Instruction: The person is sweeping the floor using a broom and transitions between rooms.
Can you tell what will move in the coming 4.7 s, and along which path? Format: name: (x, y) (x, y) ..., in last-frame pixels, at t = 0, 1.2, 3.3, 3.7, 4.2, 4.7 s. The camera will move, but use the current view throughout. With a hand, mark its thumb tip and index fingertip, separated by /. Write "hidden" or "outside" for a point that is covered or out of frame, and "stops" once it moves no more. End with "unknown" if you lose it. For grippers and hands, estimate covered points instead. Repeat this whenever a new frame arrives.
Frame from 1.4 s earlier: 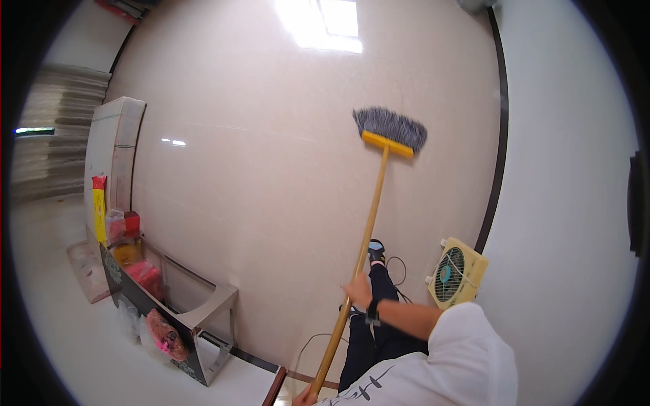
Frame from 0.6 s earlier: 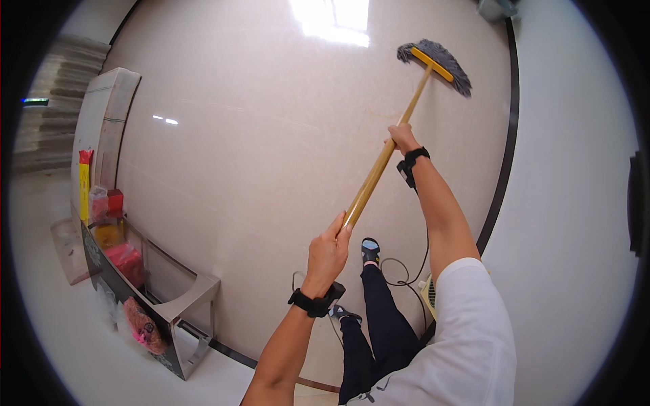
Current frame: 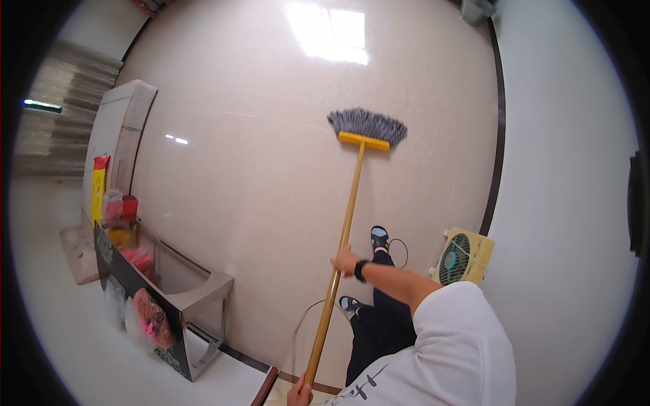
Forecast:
string mop with wooden handle and yellow head: (350, 208) (391, 125) (368, 272) (368, 243) (371, 244) (374, 245)
yellow box fan with green grille: (463, 259) (463, 259) (475, 272) (472, 258) (482, 239) (498, 183)
left hand: (306, 384)/(309, 379) (375, 234)/(376, 232) (282, 387)/(281, 377) outside outside outside
right hand: (331, 261)/(344, 250) (376, 152)/(389, 142) (458, 280)/(466, 278) (456, 276)/(467, 277) (470, 260)/(480, 259) (494, 197)/(503, 197)

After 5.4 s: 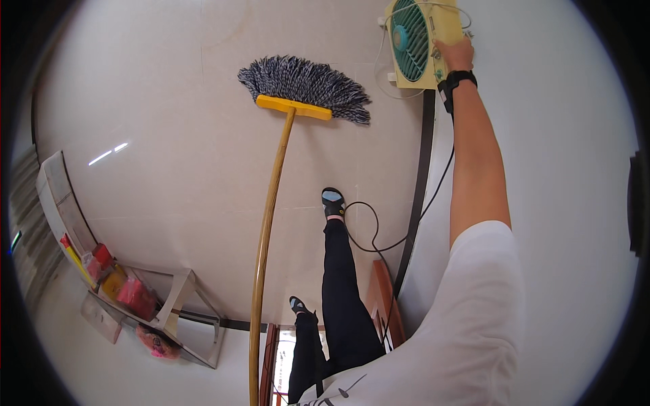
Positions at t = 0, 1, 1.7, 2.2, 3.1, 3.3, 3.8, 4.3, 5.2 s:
string mop with wooden handle and yellow head: (269, 208) (348, 227) (299, 338) (308, 337) (298, 356) (288, 352) (268, 363) (236, 329) (287, 383)
yellow box fan with green grille: (426, 41) (415, 80) stops
left hand: outside (266, 387)/(265, 382) outside outside/(218, 405) outside outside outside (256, 383)/(252, 374) outside
right hand: (434, 40)/(454, 39) (329, 230)/(333, 225) (277, 316)/(285, 309) (316, 290)/(317, 288) (304, 306)/(304, 304) (283, 323)/(284, 320) (265, 358)/(271, 350) (239, 291)/(244, 287) (293, 380)/(295, 379)

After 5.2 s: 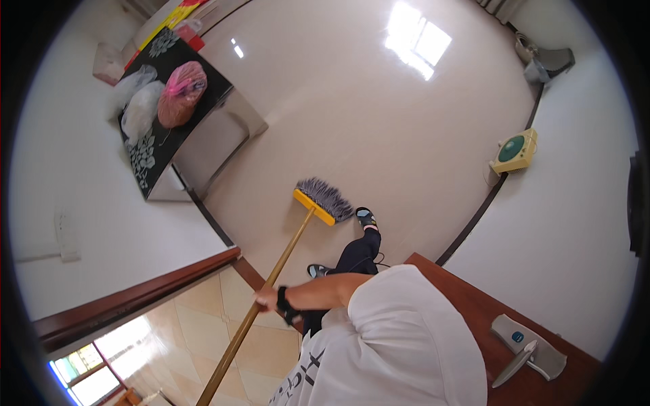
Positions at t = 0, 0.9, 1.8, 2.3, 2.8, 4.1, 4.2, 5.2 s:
string mop with wooden handle and yellow head: (276, 271) (431, 86) (319, 180) (243, 313) (205, 264) (210, 362) (210, 361) (400, 204)
left hand: outside (394, 106)/(395, 104) (263, 333)/(257, 316) outside (205, 391)/(204, 384) outside outside (319, 266)/(318, 260)
right hand: (249, 293)/(253, 294) (412, 94)/(412, 96) (309, 199)/(313, 206) (249, 323)/(252, 325) (220, 263)/(222, 266) (220, 351)/(223, 350) (218, 351)/(221, 351) (374, 200)/(379, 198)

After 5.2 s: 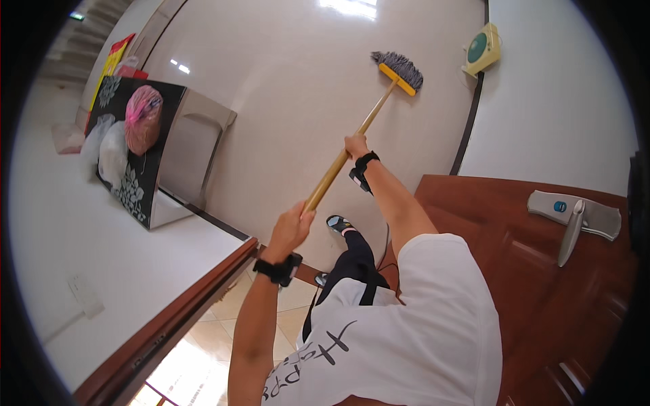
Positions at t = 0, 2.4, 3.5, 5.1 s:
string mop with wooden handle and yellow head: (364, 128) (394, 177) (388, 153) (332, 161)
left hand: (311, 210)/(308, 206) (297, 295)/(294, 280) (332, 235)/(329, 223) (303, 268)/(304, 266)
right hand: (342, 141)/(347, 138) (350, 194)/(353, 196) (364, 167)/(365, 172) (319, 177)/(334, 168)

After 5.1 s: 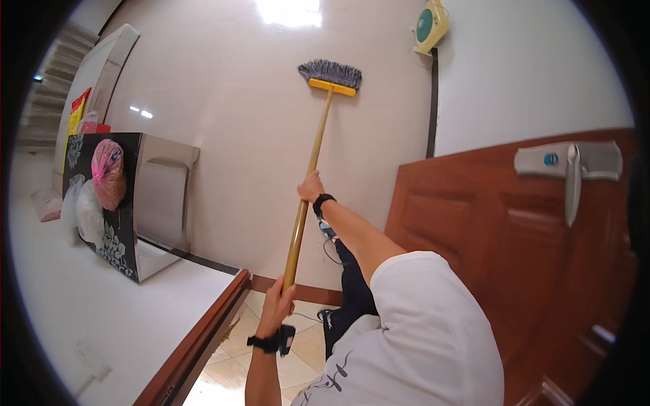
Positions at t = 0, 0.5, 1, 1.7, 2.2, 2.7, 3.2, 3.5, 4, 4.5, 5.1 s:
string mop with wooden handle and yellow head: (313, 162) (298, 306) (287, 369) (320, 331) (301, 369) outside (282, 377) (260, 349) (279, 369) outside (314, 390)
left hand: (296, 285)/(297, 283) outside outside (288, 403)/(286, 398) outside outside outside outside outside outside outside
right hand: (304, 181)/(319, 169) (291, 300)/(298, 302) (279, 376)/(280, 377) (327, 287)/(328, 291) (305, 347)/(305, 347) outside (281, 368)/(281, 366) (263, 330)/(265, 330) (287, 355)/(288, 349) outside (310, 377)/(312, 371)

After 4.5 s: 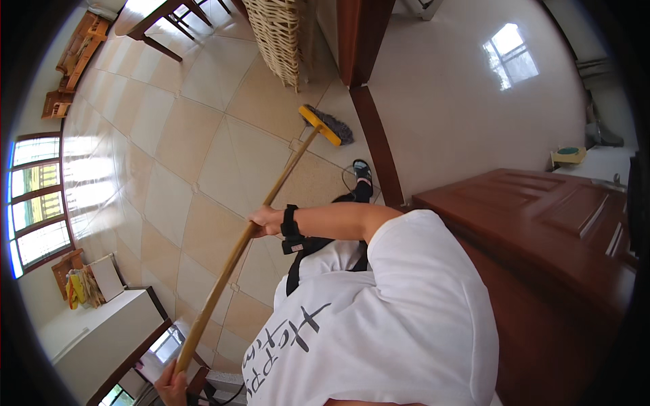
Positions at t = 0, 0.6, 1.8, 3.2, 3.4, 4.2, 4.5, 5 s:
string mop with wooden handle and yellow head: (272, 195) (348, 171) (216, 225) (200, 160) (206, 159) (469, 12) (462, 18) (454, 50)
left hand: (181, 370)/(176, 358) (203, 265)/(204, 252) (69, 303)/(65, 286) unknown
right hand: (248, 214)/(248, 217) (329, 172)/(332, 174) (188, 209)/(185, 214) (219, 170)/(219, 149) (221, 162)/(219, 152) (411, 25)/(409, 20) (446, 27)/(445, 23) (431, 69)/(432, 63)

